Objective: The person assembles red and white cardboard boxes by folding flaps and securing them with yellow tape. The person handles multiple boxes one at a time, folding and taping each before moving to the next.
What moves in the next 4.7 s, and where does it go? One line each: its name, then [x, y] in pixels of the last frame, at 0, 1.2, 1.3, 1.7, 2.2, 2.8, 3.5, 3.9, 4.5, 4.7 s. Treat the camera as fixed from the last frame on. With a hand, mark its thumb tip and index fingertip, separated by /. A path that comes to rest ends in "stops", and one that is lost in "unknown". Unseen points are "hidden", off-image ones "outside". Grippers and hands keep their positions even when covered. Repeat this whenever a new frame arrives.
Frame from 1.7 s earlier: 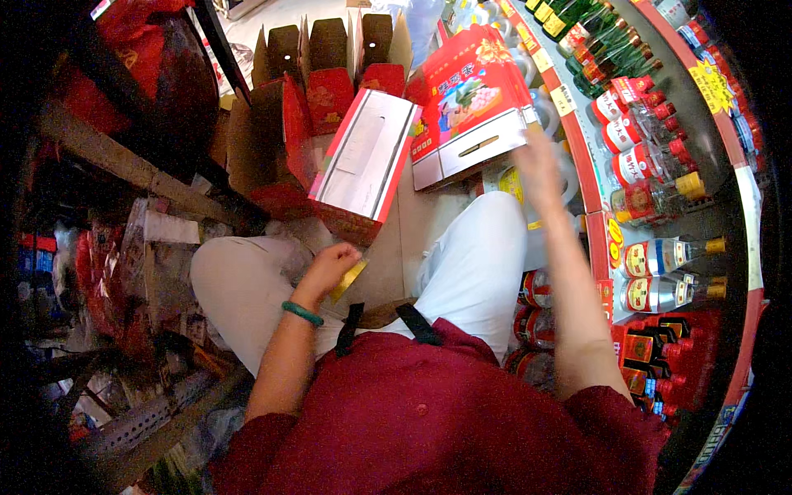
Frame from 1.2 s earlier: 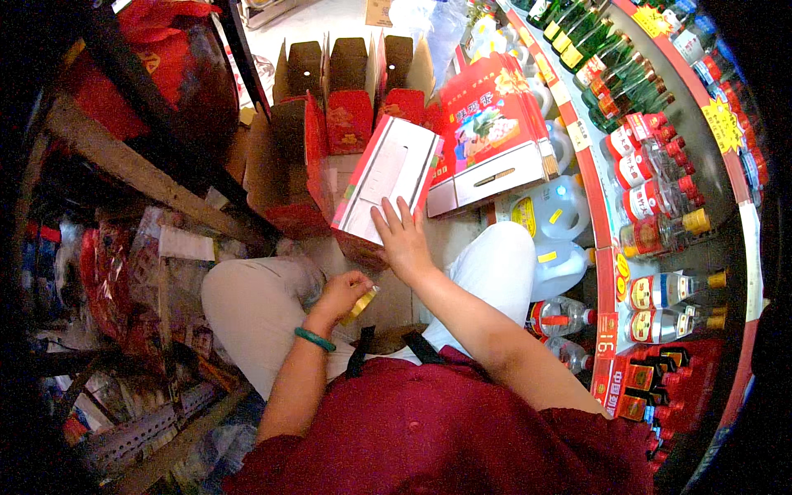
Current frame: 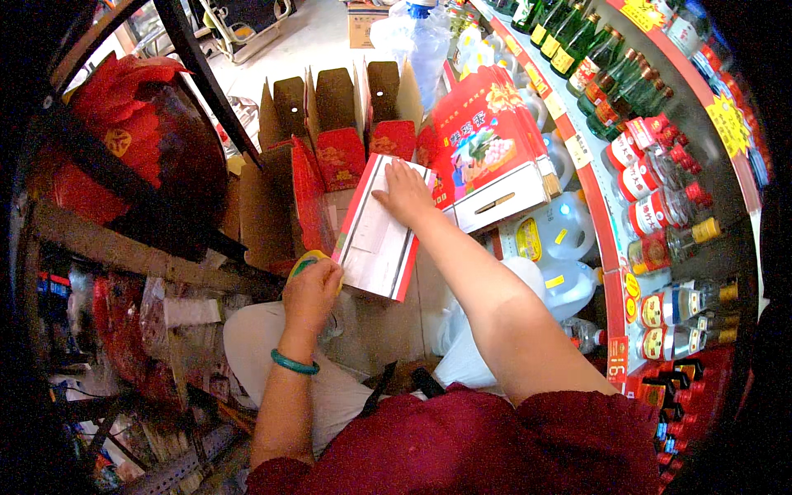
yellow tape roll: [311, 266] [323, 276] [334, 287] [335, 286] [332, 291] [320, 273] [309, 294] [313, 309] [321, 327] [330, 324]
left hand: [338, 271]/[333, 270] [334, 270]/[330, 271] [336, 271]/[332, 272] [337, 270]/[333, 271] [338, 272]/[335, 272] [345, 277]/[340, 279] [344, 290]/[338, 292] [356, 319]/[350, 316] [365, 337]/[358, 337] [365, 335]/[357, 336]
right hand: [377, 194]/[391, 165] [384, 160]/[400, 159] [380, 165]/[394, 153] [362, 295]/[364, 247] [376, 286]/[361, 257] [379, 271]/[372, 238] [378, 195]/[386, 166] [368, 200]/[381, 170] [362, 192]/[373, 161] [371, 175]/[385, 166]

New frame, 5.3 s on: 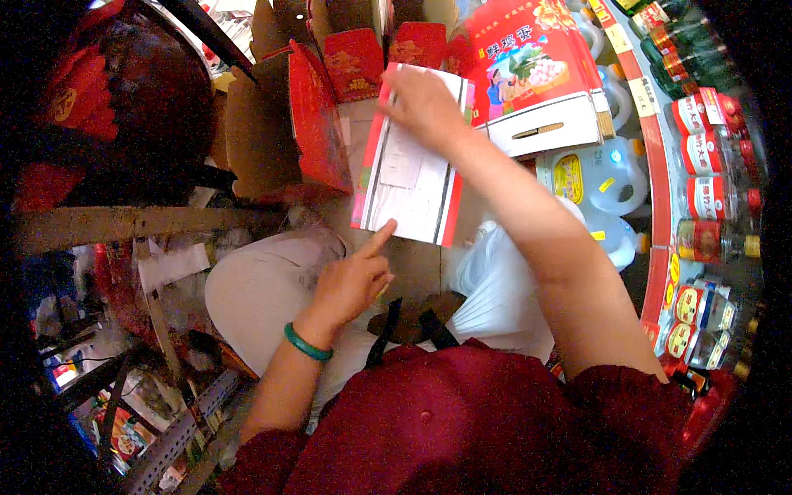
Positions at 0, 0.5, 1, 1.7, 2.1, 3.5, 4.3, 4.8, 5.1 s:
yellow tape roll: [355, 272] [369, 279] [353, 266] [361, 260] [361, 274] [391, 248] [377, 245] [375, 247] [373, 252]
red and white cardboard box: [412, 158] [409, 155] [397, 151] [388, 145] [382, 181] [435, 118] [443, 120] [418, 150] [415, 167]
left hand: [384, 279]/[373, 280] [378, 264]/[369, 262] [362, 244]/[356, 244] [361, 232]/[358, 239] [360, 256]/[358, 259] [399, 225]/[395, 231] [388, 214]/[383, 216] [386, 217]/[382, 218] [386, 223]/[381, 224]
right hand: [385, 106]/[395, 81] [385, 232]/[392, 187] [442, 216]/[450, 194] [422, 198]/[414, 203] [415, 212]/[402, 216] [461, 203]/[449, 196] [473, 183]/[457, 171] [480, 178]/[461, 164] [473, 162]/[458, 152]

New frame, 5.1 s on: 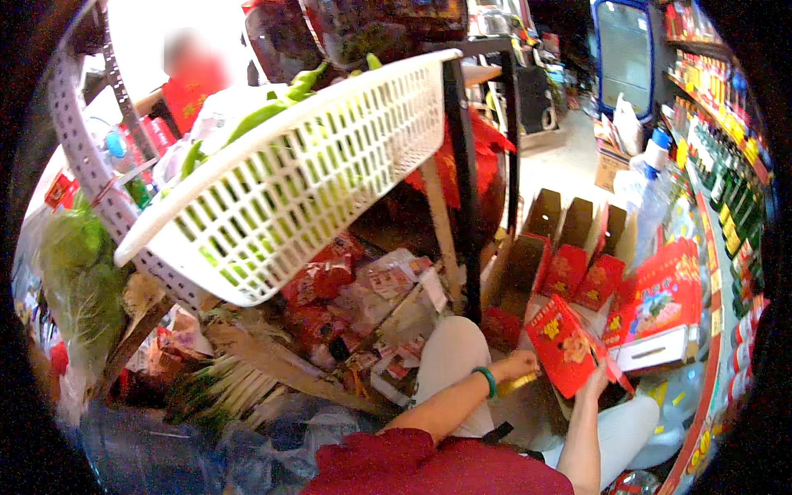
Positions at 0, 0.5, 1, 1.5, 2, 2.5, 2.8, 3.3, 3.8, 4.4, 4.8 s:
red and white cardboard box: [572, 346] [594, 346] [587, 355] [577, 356] [567, 312] [557, 293] [563, 298] stops
left hand: [538, 369]/[533, 370] [539, 370]/[534, 372] [536, 375]/[533, 376] [530, 379]/[524, 378] [527, 371]/[521, 371] [530, 376]/[525, 376] [531, 378]/[528, 375] stops
right hand: [604, 357]/[598, 350] [586, 325]/[593, 335] [539, 371]/[548, 363] [588, 365]/[592, 367] [587, 321]/[588, 324] [572, 288]/[572, 298] [601, 298]/[601, 302] [674, 345]/[677, 343] [674, 343]/[685, 337] [677, 325]/[682, 321] [679, 320]/[685, 321]

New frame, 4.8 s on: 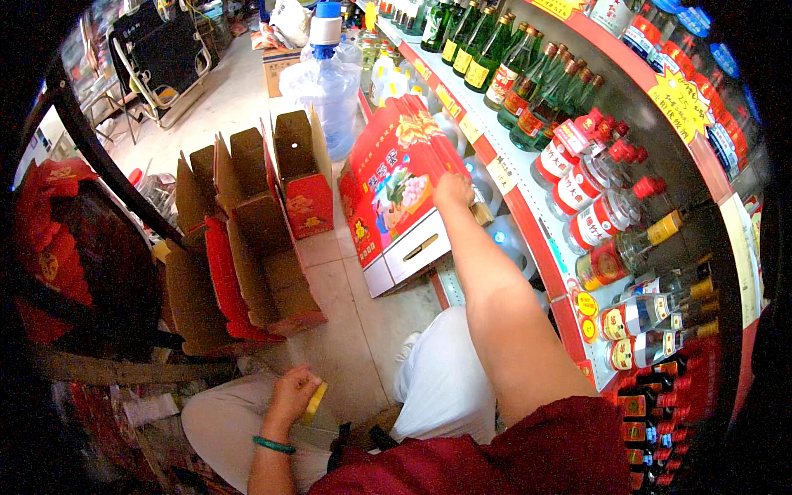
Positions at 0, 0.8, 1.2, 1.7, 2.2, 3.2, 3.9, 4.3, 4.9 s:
yellow tape roll: [314, 401] [316, 400] [314, 399] [327, 407] [339, 421] [352, 414] [357, 425] [353, 426] [319, 419]
red and white cardboard box: [396, 200] [385, 202] [379, 208] [373, 312] [343, 369] [353, 380] [392, 387] [394, 391] [411, 400]
left hand: [317, 383]/[313, 381] [320, 379]/[314, 379] [319, 378]/[313, 381] [336, 387]/[332, 385] [350, 404]/[347, 405] [363, 396]/[361, 395] [369, 409]/[363, 410] [365, 411]/[359, 411] [318, 390]/[314, 396]
right hand: [439, 187]/[448, 183] [420, 209]/[434, 196] [419, 228]/[433, 223] [413, 203]/[407, 189] [339, 223]/[346, 198] [366, 345]/[356, 328] [366, 379]/[356, 340] [378, 411]/[364, 356] [419, 336]/[419, 302]

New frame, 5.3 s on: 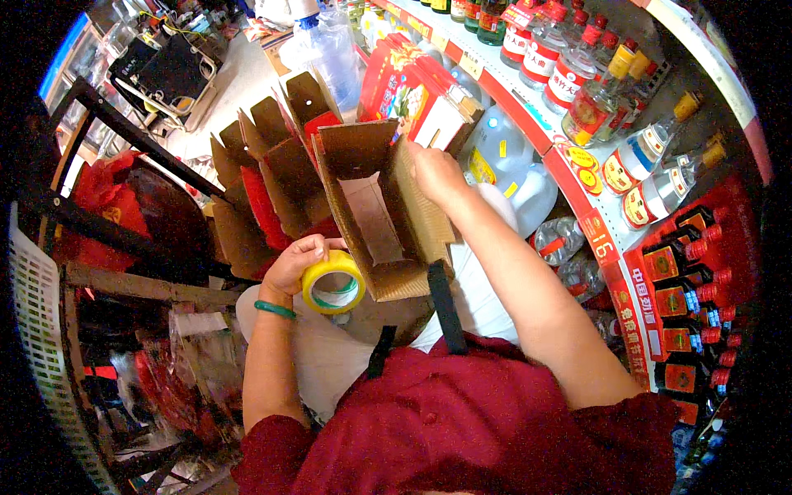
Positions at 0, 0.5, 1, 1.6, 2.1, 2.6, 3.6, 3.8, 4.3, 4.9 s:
yellow tape roll: [333, 283] [327, 273] [346, 248] [382, 240] [407, 307] [384, 334] [332, 337] [327, 349] [291, 358] [270, 320]
red and white cardboard box: [381, 210] [363, 209] [374, 165] [371, 140] [345, 225] [355, 251] [372, 252] [369, 258] [355, 251] [343, 274]
left hand: [324, 248]/[323, 258] [316, 240]/[314, 246] [329, 211]/[332, 222] [361, 194]/[370, 209] [387, 273]/[395, 287] [375, 312]/[378, 318] [326, 323]/[326, 332] [320, 333]/[321, 343] [293, 348]/[289, 351] [309, 297]/[306, 292]
right hand: [414, 161]/[412, 154] [393, 173]/[398, 170] [396, 110]/[401, 111] [383, 64]/[380, 59] [356, 157]/[353, 154] [355, 205]/[347, 200] [386, 265]/[385, 260] [385, 266]/[383, 263] [373, 242]/[364, 239] [373, 250]/[362, 250]

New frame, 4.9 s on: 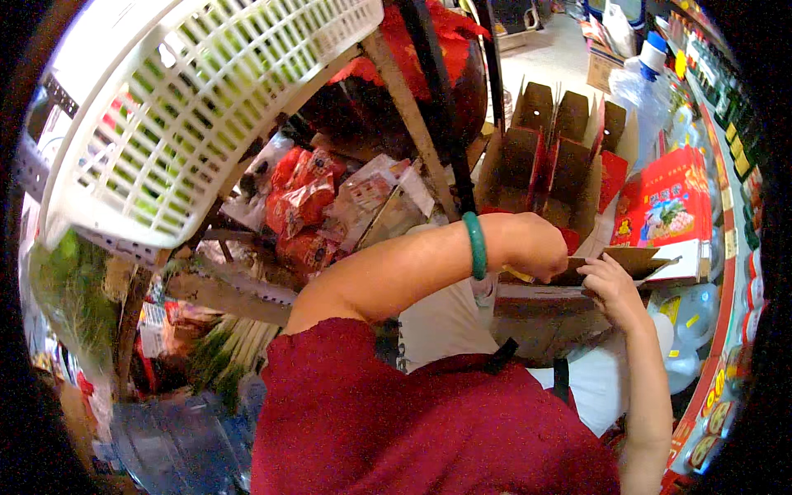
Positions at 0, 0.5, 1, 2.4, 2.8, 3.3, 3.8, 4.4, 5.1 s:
yellow tape roll: [501, 259] [509, 228] [471, 200] hidden hidden hidden [511, 242] hidden hidden
red and white cardboard box: [572, 287] [577, 305] [576, 286] [561, 277] [557, 287] [564, 287] [562, 292] [563, 280] [566, 284]
left hand: [541, 276]/[540, 270] [552, 284]/[542, 278] [519, 239]/[520, 239] [491, 221]/[492, 219] [495, 219]/[498, 217] [517, 230]/[518, 225] [542, 237]/[542, 233] [516, 258]/[513, 252] [515, 246]/[511, 244]
right hand: [596, 293]/[594, 286] [598, 304]/[595, 298] [589, 320]/[585, 312] [560, 301]/[570, 275] [548, 312]/[554, 295] [513, 282]/[499, 271] [536, 303]/[521, 291] [575, 295]/[572, 271] [566, 308]/[569, 289]

